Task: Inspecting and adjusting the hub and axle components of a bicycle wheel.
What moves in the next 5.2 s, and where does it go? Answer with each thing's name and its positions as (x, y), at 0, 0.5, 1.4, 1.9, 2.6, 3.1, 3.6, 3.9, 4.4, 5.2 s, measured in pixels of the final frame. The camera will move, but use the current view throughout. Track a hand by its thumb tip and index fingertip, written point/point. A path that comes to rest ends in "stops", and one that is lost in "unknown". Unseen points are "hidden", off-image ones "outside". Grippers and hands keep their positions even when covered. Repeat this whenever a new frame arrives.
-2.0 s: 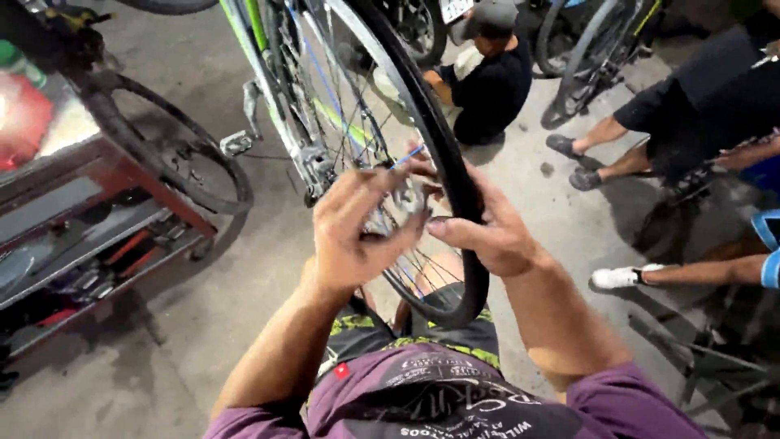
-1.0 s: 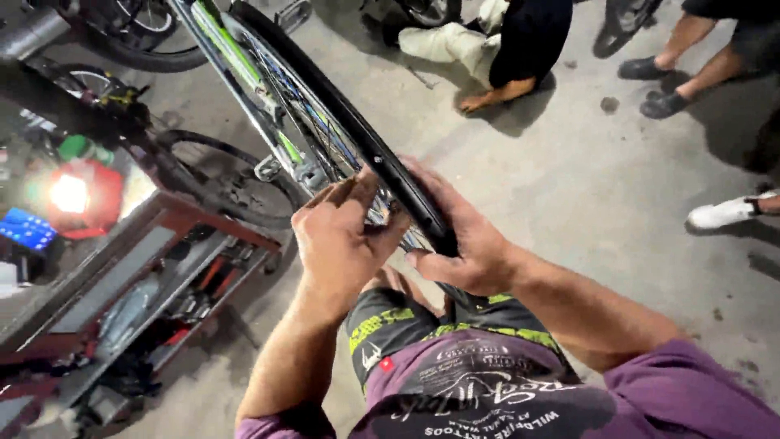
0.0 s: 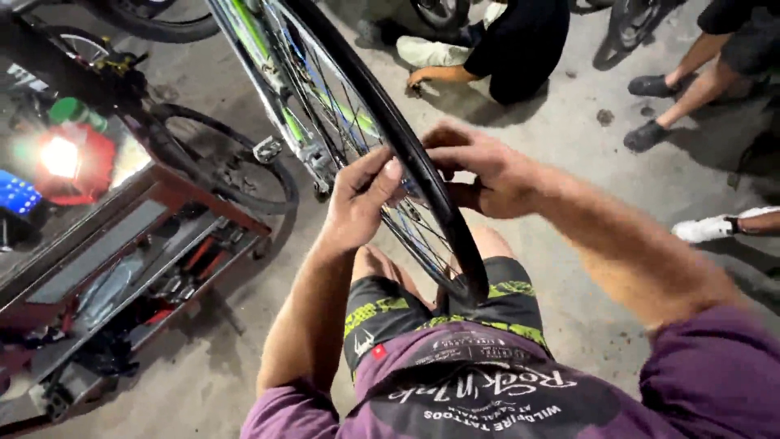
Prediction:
black-rimmed spoked bicycle wheel: (375, 140) (374, 141) (361, 150) (334, 171) (364, 162) (355, 159) (355, 149) (348, 149) (349, 151) (350, 159)
round silver spoke wrench: (403, 178) (401, 192) (419, 200) (379, 205) (370, 150) (376, 160) (392, 161) (388, 158) (392, 171) (373, 186)
left hand: (401, 163)/(419, 148) (393, 187)/(410, 152) (419, 191)/(421, 174) (402, 211)/(368, 177) (387, 171)/(366, 120) (371, 171)/(396, 152) (404, 179)/(393, 133) (395, 170)/(382, 136) (388, 155)/(402, 139) (394, 200)/(356, 153)
right hand: (426, 194)/(403, 167) (409, 188)/(423, 167) (428, 226)/(428, 219) (394, 187)/(382, 129) (436, 192)/(430, 149) (424, 205)/(424, 127) (432, 203)/(433, 145) (419, 209)/(402, 138) (422, 226)/(417, 193) (416, 203)/(409, 142)

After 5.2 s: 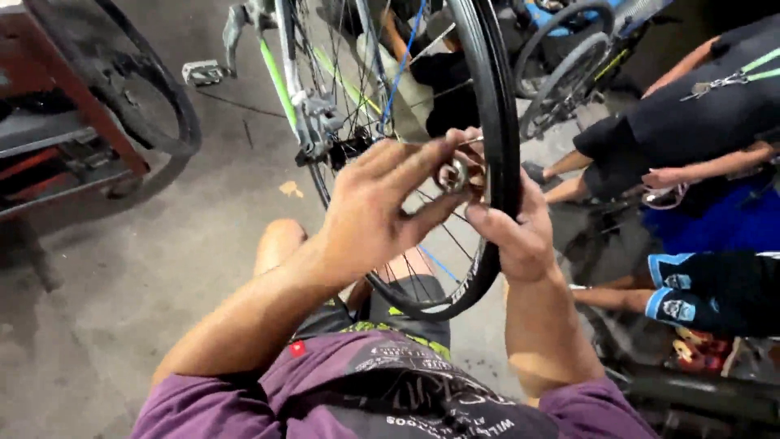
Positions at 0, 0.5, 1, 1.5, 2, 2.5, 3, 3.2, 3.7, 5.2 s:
round silver spoke wrench: (453, 174) (470, 149) (464, 153) (469, 158) (431, 151) (452, 85) (459, 131) (470, 152) (466, 152) (467, 177)
left hand: (466, 197)/(454, 134) (474, 176)/(478, 141) (458, 142)/(462, 117) (466, 138)/(472, 160) (442, 169)/(429, 152) (467, 114)/(445, 74) (466, 147)/(473, 129) (465, 163)/(471, 132) (460, 159)/(474, 130) (478, 194)/(482, 174)
right hand: (473, 207)/(473, 144) (471, 215)/(490, 134) (467, 216)/(509, 150) (463, 221)/(502, 166) (458, 244)/(465, 159) (463, 255)/(464, 174) (472, 220)/(499, 135) (461, 219)/(493, 153) (463, 212)/(480, 144) (461, 221)/(490, 163)

